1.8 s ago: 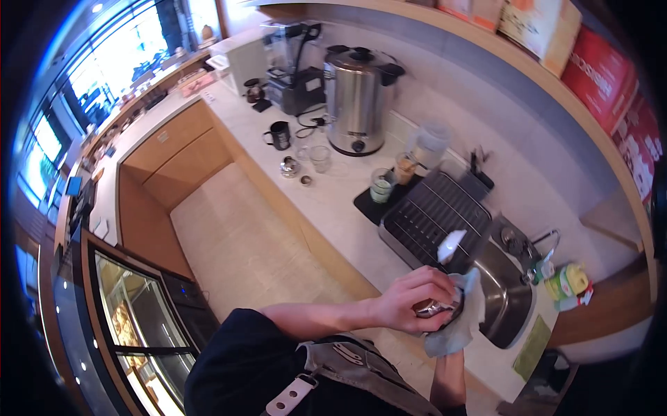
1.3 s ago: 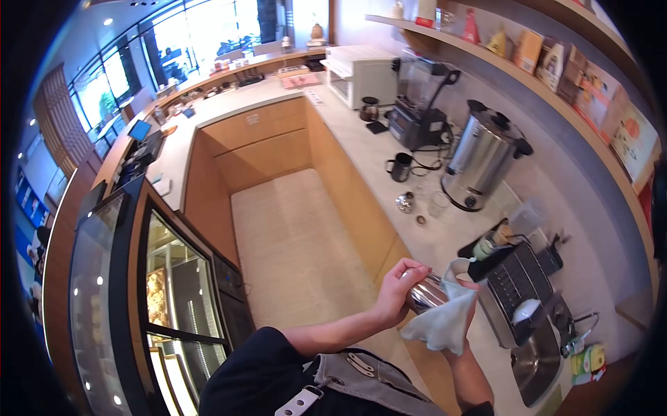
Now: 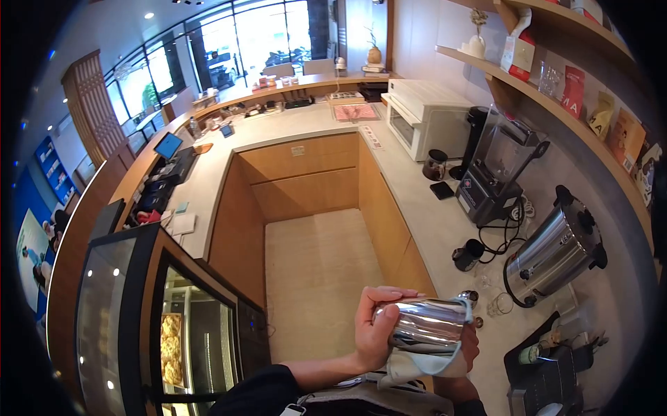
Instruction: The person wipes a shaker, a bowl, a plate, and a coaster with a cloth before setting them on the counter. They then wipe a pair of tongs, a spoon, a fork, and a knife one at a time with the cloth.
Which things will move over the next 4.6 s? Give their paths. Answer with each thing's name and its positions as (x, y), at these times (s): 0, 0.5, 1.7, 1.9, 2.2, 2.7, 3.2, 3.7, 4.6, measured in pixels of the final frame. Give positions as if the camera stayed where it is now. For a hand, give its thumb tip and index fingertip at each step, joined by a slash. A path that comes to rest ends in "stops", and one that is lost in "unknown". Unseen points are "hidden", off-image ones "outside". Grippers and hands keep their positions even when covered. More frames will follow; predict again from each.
steel shaker cup: (427, 324) (462, 254) (392, 247) (402, 229) (427, 214) (386, 243) (428, 231) (426, 245) (428, 236)
pale green cloth: (427, 362) (470, 284) (393, 239) (396, 223) (419, 225) (390, 231) (408, 234) (407, 247) (403, 223)
left hand: (393, 307)/(397, 297) (463, 264)/(458, 248) (407, 236)/(416, 256) (410, 214)/(424, 227) (408, 194)/(422, 204) (413, 220)/(417, 233) (423, 227)/(434, 230) (420, 231)/(428, 233) (416, 221)/(425, 229)
right hand: (432, 336)/(436, 339) (442, 296)/(445, 299) (390, 242)/(408, 223) (377, 234)/(420, 208) (405, 216)/(441, 214) (379, 253)/(400, 207) (399, 234)/(440, 219) (399, 252)/(431, 229) (403, 230)/(438, 211)

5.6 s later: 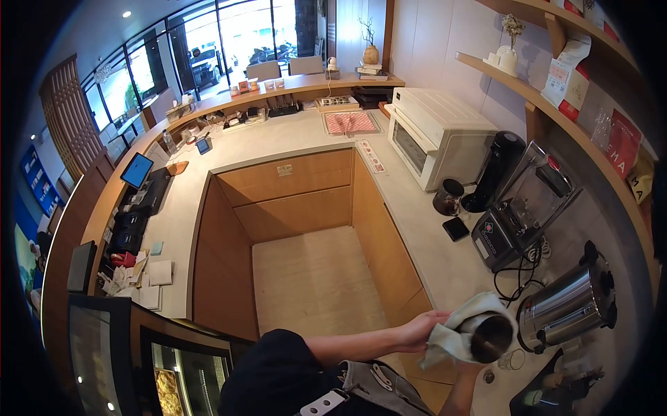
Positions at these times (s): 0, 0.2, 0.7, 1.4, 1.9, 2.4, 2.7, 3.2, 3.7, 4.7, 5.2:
steel shaker cup: (486, 337) (485, 339) (478, 335) (460, 339) (478, 333) (465, 340) (453, 347) (453, 341) (461, 309) (465, 325) (464, 321)
pale green cloth: (456, 333) (455, 335) (447, 333) (433, 337) (443, 355) (438, 372) (433, 383) (439, 382) (430, 356) (464, 361) (454, 360)
left hand: (452, 319)/(466, 318) (452, 323)/(466, 322) (450, 330)/(464, 325) (433, 336)/(442, 327) (435, 338)/(453, 300) (435, 368)/(461, 305) (431, 376)/(465, 314) (439, 360)/(463, 315) (452, 339)/(458, 292) (444, 340)/(467, 298) (432, 326)/(455, 292)
right hand: (454, 341)/(489, 324) (455, 342)/(489, 325) (448, 343)/(483, 326) (428, 348)/(443, 333) (441, 357)/(452, 342) (442, 344)/(448, 331) (448, 339)/(451, 328) (459, 334)/(457, 325) (454, 340)/(462, 327) (465, 337)/(464, 315) (462, 334)/(472, 313)

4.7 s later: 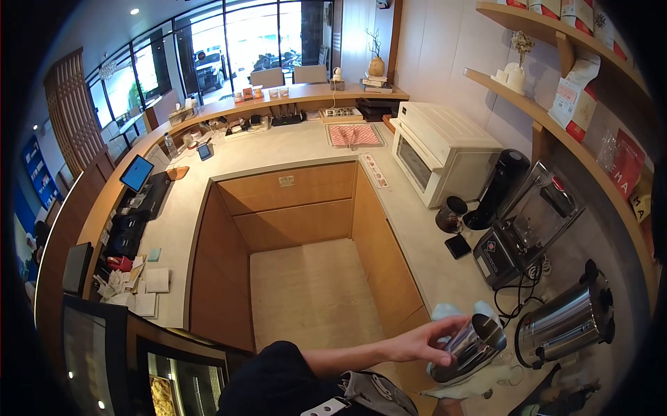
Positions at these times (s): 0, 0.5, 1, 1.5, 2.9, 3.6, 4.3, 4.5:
steel shaker cup: (469, 347) (468, 344) (461, 332) (446, 329) (377, 322) (370, 323) (362, 343) (377, 330)
pale green cloth: (466, 381) (457, 380) (443, 363) (414, 368) (383, 311) (374, 313) (366, 333) (377, 337)
left hand: (451, 363)/(473, 322) (440, 351)/(461, 317) (429, 369)/(454, 319) (440, 353)/(450, 294) (362, 318)/(400, 336) (367, 342)/(400, 322) (353, 350)/(382, 349) (355, 344)/(391, 342)
right hand: (468, 358)/(467, 336) (466, 355)/(475, 334) (424, 370)/(465, 352) (457, 351)/(448, 332) (370, 337)/(390, 306) (383, 320)/(377, 310) (397, 331)/(379, 326) (410, 319)/(395, 311)

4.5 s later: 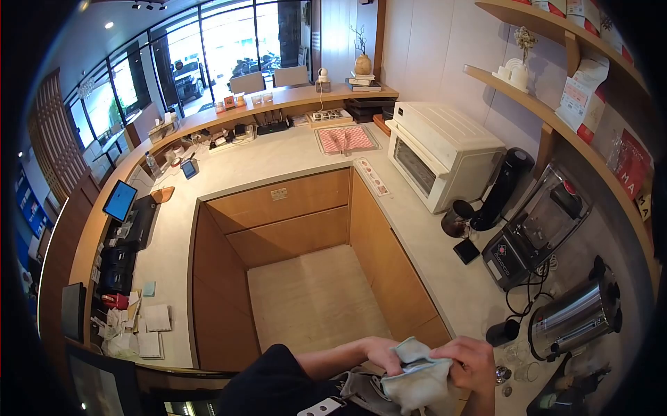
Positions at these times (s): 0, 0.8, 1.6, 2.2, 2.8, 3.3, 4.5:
steel shaker cup: (415, 369) (427, 334) (499, 368) outside outside outside outside
pale green cloth: (419, 380) (435, 353) (479, 400) outside outside outside outside
steel shaker strainer top: (502, 373) (502, 373) (502, 373) (502, 373) (503, 377) (537, 388) (526, 415)
left hand: (394, 385)/(426, 374) (417, 350)/(434, 328) (478, 386)/(500, 347) outside (504, 390)/(520, 370) (543, 403)/(550, 378) outside/(547, 407)
right hand: (450, 357)/(436, 353) (453, 342)/(448, 345) (504, 378)/(509, 352) outside outside outside outside

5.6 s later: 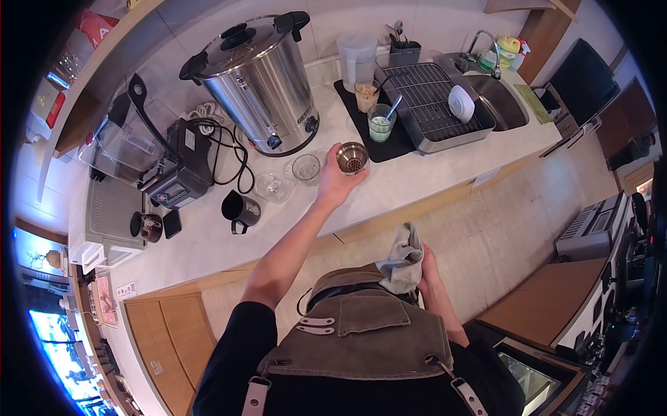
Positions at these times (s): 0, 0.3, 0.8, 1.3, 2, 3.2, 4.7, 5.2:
pale green cloth: (402, 260) (405, 258) (403, 248) (408, 242) (426, 267) (560, 172) (515, 67) (533, 69)
small steel shaker cap: hidden hidden (323, 201) (346, 158) (362, 157) hidden hidden hidden
white bowl: (460, 103) (460, 103) (460, 103) (460, 103) (460, 103) (460, 103) (501, 71) (513, 54)
left hand: (366, 174)/(338, 144) (369, 173)/(340, 145) (332, 210)/(315, 195) (357, 165)/(349, 146) (363, 166)/(360, 155) (552, 150)/(548, 153) (538, 75)/(533, 70) (549, 59)/(546, 55)
right hand: (414, 241)/(405, 238) (420, 239)/(409, 237) (413, 227)/(403, 225) (421, 220)/(411, 218) (443, 254)/(435, 247) (574, 189)/(574, 180) (527, 76)/(518, 61) (534, 68)/(525, 59)

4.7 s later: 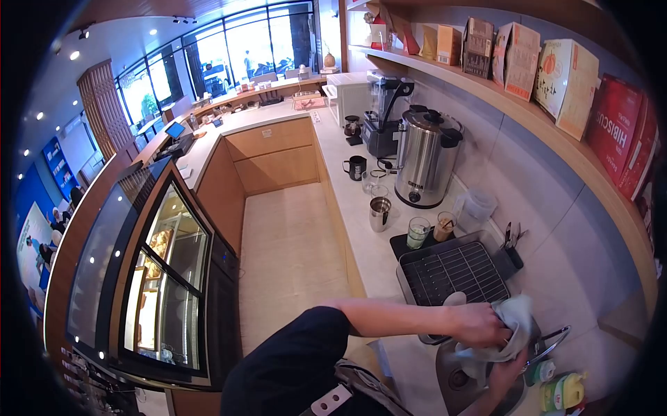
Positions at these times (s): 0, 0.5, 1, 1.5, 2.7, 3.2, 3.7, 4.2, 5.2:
pale green cloth: (505, 328) (507, 341) (520, 338) (507, 311) (496, 299) (479, 323) (427, 302) (365, 282) (412, 345)
white bowl: (504, 333) (526, 323) (524, 326) (506, 307) (486, 284) (481, 316) (428, 299) (369, 259) (375, 256)
left hand: (495, 340)/(500, 331) (505, 303)/(508, 296) (493, 328)/(509, 317) (461, 312)/(474, 313) (505, 281)/(511, 270) (469, 306)/(482, 292) (412, 274)/(420, 268) (363, 231)/(368, 233) (373, 241)/(373, 234)
right hand: (501, 350)/(520, 336) (506, 334)/(520, 328) (531, 342)/(534, 320) (512, 312)/(521, 303) (479, 307)/(497, 287) (487, 321)/(494, 308) (427, 303)/(437, 294) (372, 262)/(370, 256) (406, 336)/(422, 324)

